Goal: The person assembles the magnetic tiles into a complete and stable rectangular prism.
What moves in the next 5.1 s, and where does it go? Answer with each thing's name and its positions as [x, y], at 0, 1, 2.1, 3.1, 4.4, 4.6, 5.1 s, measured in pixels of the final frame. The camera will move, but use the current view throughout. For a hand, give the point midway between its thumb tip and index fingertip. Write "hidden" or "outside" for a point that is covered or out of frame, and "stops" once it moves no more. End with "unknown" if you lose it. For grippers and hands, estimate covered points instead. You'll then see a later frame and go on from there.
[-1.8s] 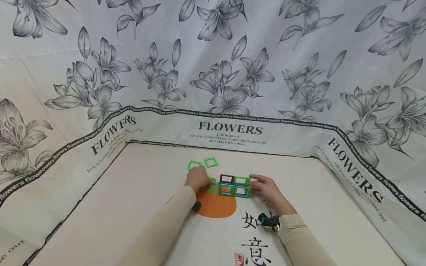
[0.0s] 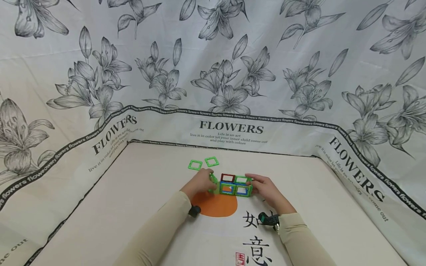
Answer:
left hand: [221, 179] [225, 181] [227, 180] [226, 178] [207, 165] [206, 164] [204, 167]

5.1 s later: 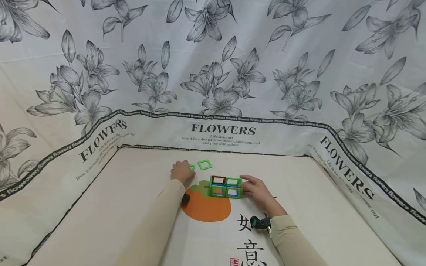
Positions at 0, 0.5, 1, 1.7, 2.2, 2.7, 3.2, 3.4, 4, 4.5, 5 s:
green square magnetic tile: [189, 168] [188, 168] [186, 169] [189, 169] [197, 169] [205, 169] [212, 172] [215, 174] [223, 177] [229, 180] [232, 181]
left hand: [197, 170] [195, 170] [192, 173] [196, 171] [204, 170] [211, 170] [219, 174] [221, 175] [229, 178] [235, 181] [240, 183]

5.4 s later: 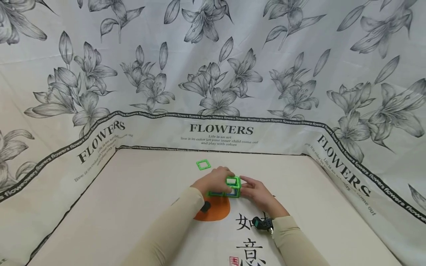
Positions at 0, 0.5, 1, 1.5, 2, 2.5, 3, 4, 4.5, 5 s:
left hand: [239, 183] [240, 183] [240, 182] [239, 182] [234, 175] [225, 166] [219, 163] [211, 164] [211, 165] [209, 169]

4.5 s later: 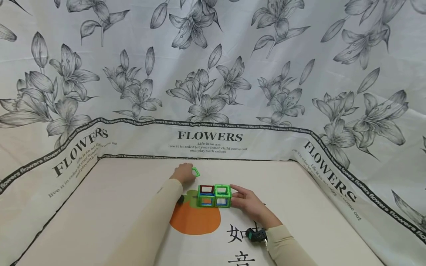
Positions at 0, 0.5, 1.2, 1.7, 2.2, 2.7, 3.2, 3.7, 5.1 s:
green square magnetic tile: [194, 172] [193, 173] [191, 173] [190, 175] [189, 176] [187, 177] [188, 179] [191, 184] [203, 189]
left hand: [200, 173] [199, 176] [197, 176] [197, 176] [196, 178] [194, 178] [194, 180] [197, 183] [210, 188]

